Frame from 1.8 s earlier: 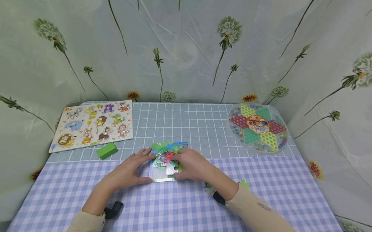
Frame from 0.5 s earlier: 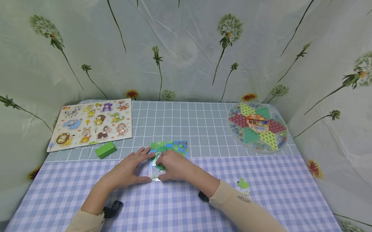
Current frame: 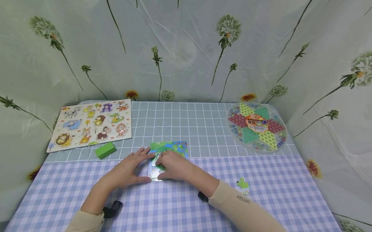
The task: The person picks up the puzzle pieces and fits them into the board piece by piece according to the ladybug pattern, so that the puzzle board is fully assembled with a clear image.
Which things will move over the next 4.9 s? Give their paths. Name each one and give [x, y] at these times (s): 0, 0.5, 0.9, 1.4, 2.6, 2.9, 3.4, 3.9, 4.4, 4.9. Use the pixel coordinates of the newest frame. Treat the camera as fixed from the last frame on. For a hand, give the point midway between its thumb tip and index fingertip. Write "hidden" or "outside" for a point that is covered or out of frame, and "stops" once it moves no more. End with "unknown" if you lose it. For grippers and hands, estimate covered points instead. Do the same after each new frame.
right hand: [155, 174] [154, 173] [162, 169] [186, 167] [209, 188] [209, 188] [208, 188] [207, 189] [207, 189] [203, 185]

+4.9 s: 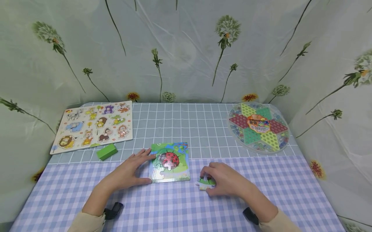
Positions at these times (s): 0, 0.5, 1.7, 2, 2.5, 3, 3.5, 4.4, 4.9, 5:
puzzle piece with ladybug legs: [206, 184] [195, 173] [171, 172] stops
right hand: [204, 186] [193, 177] [168, 174] [166, 175] [167, 175] [166, 177] [166, 177] [183, 170] [211, 172] [215, 173]

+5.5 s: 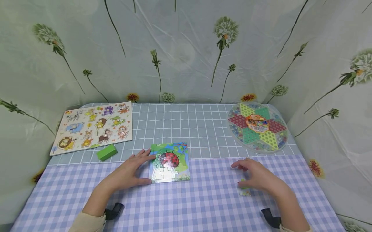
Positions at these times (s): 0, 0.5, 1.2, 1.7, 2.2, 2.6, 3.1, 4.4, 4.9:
light green puzzle piece: [244, 189] [244, 186] [242, 182] [241, 180] [241, 181] [238, 178] [230, 173] [197, 170] [185, 171]
right hand: [233, 179] [239, 189] [237, 186] [237, 185] [238, 186] [236, 182] [228, 176] [196, 172] [186, 173]

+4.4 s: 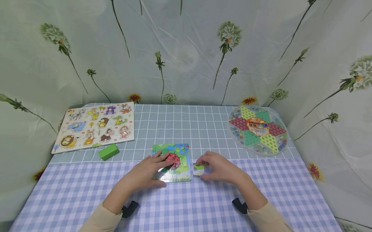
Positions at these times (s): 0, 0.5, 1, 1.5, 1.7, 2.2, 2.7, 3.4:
light green puzzle piece: [199, 170] [187, 171] [182, 172] stops
right hand: [197, 173] [187, 174] [181, 175] [180, 176] [180, 176] [181, 177] [180, 176] [183, 175]

